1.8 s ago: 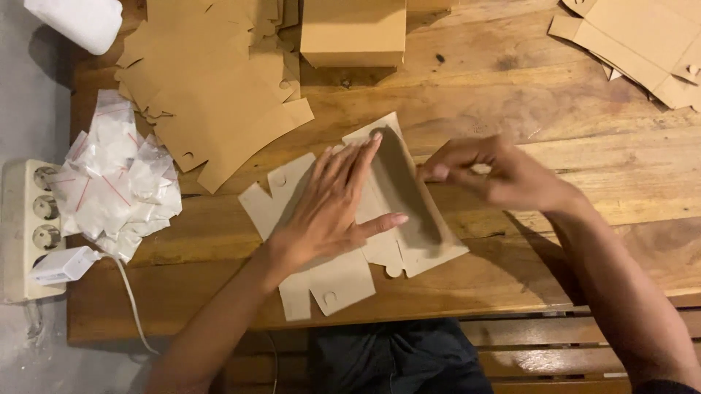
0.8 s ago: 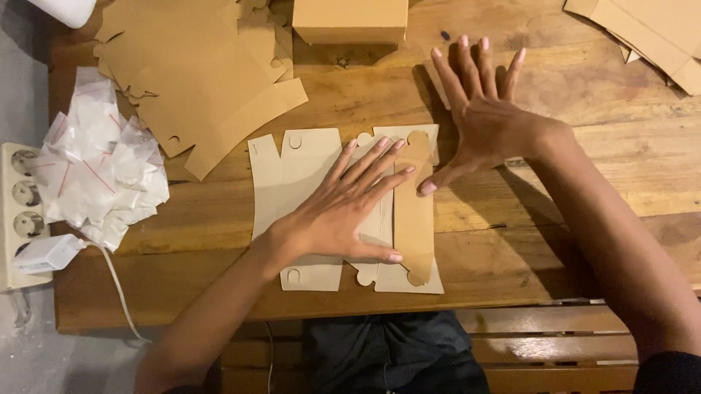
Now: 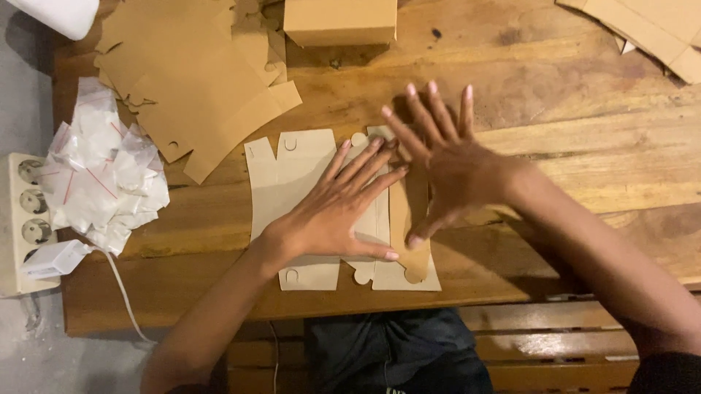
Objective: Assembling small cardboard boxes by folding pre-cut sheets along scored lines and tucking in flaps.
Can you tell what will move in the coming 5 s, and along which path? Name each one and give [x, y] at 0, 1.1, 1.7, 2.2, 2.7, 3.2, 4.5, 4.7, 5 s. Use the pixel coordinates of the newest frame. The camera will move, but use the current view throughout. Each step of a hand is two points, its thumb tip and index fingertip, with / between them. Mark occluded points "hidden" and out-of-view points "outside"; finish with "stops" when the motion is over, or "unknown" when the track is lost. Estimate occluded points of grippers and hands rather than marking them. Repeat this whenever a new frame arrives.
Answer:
left hand: [398, 261]/[408, 166] [399, 261]/[404, 163] [434, 307]/[464, 244] [466, 237]/[485, 181] [347, 178]/[354, 139] [431, 229]/[433, 154] [405, 229]/[409, 147] stops
right hand: [412, 251]/[382, 106] [415, 252]/[385, 107] [422, 210]/[409, 75] [425, 208]/[412, 74] [428, 206]/[416, 72] [431, 201]/[415, 71] [419, 252]/[385, 104] [418, 247]/[385, 101] [421, 170]/[437, 33]

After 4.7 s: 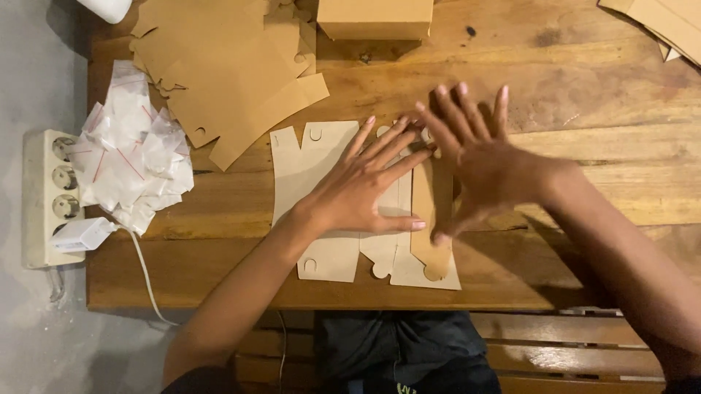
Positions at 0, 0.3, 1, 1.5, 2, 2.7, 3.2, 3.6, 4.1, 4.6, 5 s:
right hand: [436, 249]/[412, 99] [445, 170]/[471, 31] [437, 256]/[408, 107] [444, 176]/[456, 50] [440, 227]/[424, 92] [442, 187]/[423, 80] [443, 208]/[436, 76] [437, 248]/[423, 100] [449, 172]/[471, 39] [440, 213]/[433, 79] [432, 242]/[407, 109]

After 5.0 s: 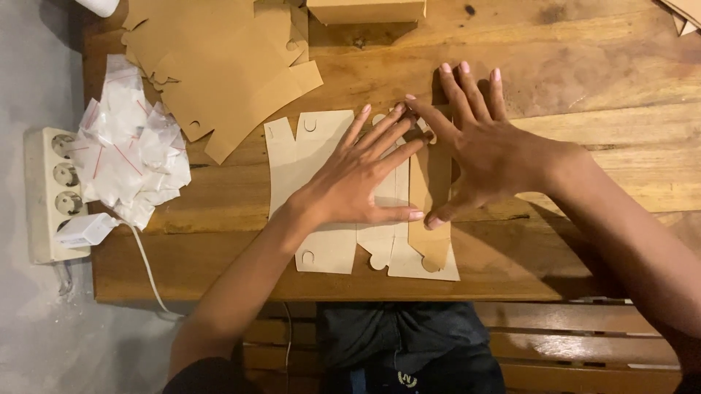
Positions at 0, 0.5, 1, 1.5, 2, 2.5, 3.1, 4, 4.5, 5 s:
pre-cut cardboard box sheet: [360, 194] [359, 192] [360, 194] [361, 195] [359, 197] [370, 171] [364, 202] [352, 180] [356, 186] [355, 188]
left hand: [421, 219]/[426, 140] [422, 217]/[433, 131] [422, 218]/[433, 131] [421, 203]/[419, 119] [351, 108]/[371, 66] [245, 85]/[356, 81] [139, 36]/[240, 11] [401, 203]/[402, 113] [408, 225]/[425, 151] [417, 254]/[424, 153]
right hand: [430, 231]/[402, 94] [439, 169]/[430, 54] [434, 210]/[416, 76] [438, 239]/[405, 98] [447, 181]/[404, 185] [486, 82]/[493, 76] [460, 163]/[498, 161] [418, 191]/[419, 190] [447, 144]/[436, 81] [433, 212]/[417, 71]

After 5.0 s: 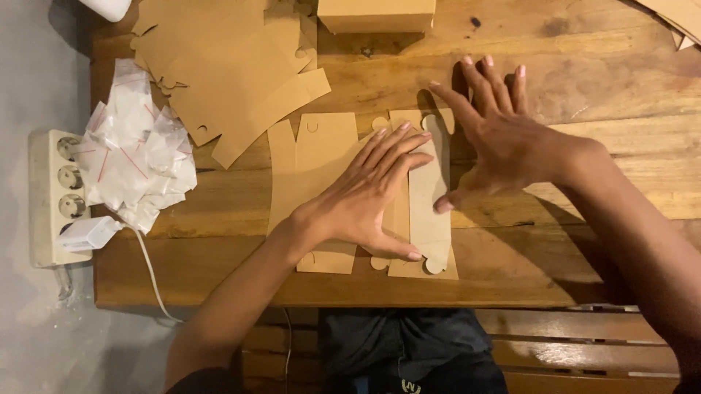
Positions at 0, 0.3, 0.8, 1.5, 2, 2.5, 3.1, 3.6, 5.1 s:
left hand: [423, 260]/[431, 160] [426, 269]/[430, 151] [434, 256]/[434, 143] [434, 256]/[432, 143] [435, 257]/[433, 161] [435, 256]/[424, 166] [435, 254]/[427, 172] [434, 255]/[428, 171] [433, 252]/[422, 168]
right hand: [438, 219]/[424, 80] [428, 248]/[407, 111] [443, 168]/[462, 39] [438, 213]/[437, 73] [436, 228]/[419, 117] [453, 157]/[464, 80] [439, 226]/[418, 104] [434, 229]/[409, 101] [437, 187]/[437, 59]

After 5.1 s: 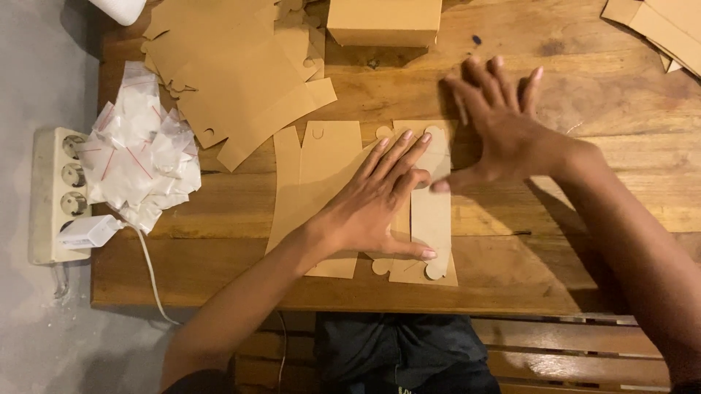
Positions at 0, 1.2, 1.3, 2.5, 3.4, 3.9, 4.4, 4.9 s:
pre-cut cardboard box sheet: [363, 201] [366, 200] [365, 200] [365, 200] [367, 199] [368, 201] [367, 198] [405, 134]
left hand: [433, 258]/[424, 177] [435, 259]/[428, 185] [435, 257]/[427, 179] [425, 241]/[424, 167] [418, 199]/[415, 136] [392, 177]/[391, 109] [384, 176]/[408, 117] [400, 197]/[404, 200]
right hand: [438, 195]/[441, 73] [439, 219]/[427, 88] [446, 196]/[441, 69] [435, 208]/[433, 84] [434, 240]/[422, 106] [429, 237]/[413, 111] [417, 191]/[445, 181] [508, 64]/[515, 76]

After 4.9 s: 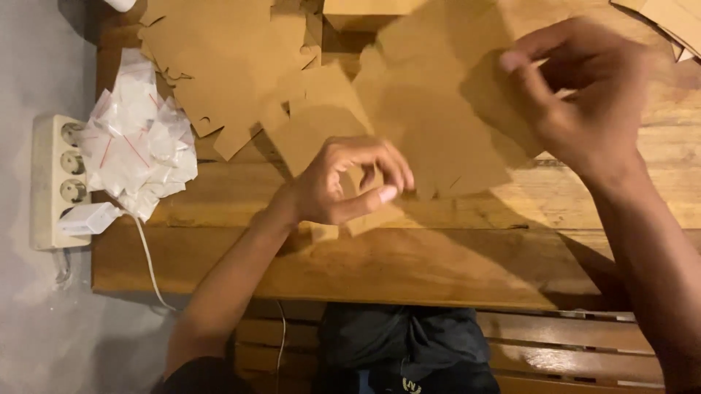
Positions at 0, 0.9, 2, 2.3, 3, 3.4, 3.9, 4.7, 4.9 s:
pre-cut cardboard box sheet: [400, 126] [373, 129] [343, 129] stops
left hand: [392, 190]/[395, 193] [263, 56]/[237, 9] [387, 189]/[363, 102] [398, 170]/[378, 101] [411, 182]/[394, 108] [410, 185]/[395, 107] stops
right hand: [506, 53]/[513, 65] [391, 237]/[373, 227] [450, 141]/[453, 140] [433, 168]/[424, 175] [438, 192]/[407, 97] [432, 190]/[412, 90] [416, 165]/[413, 96] [431, 183]/[410, 95] [408, 168]/[412, 92]

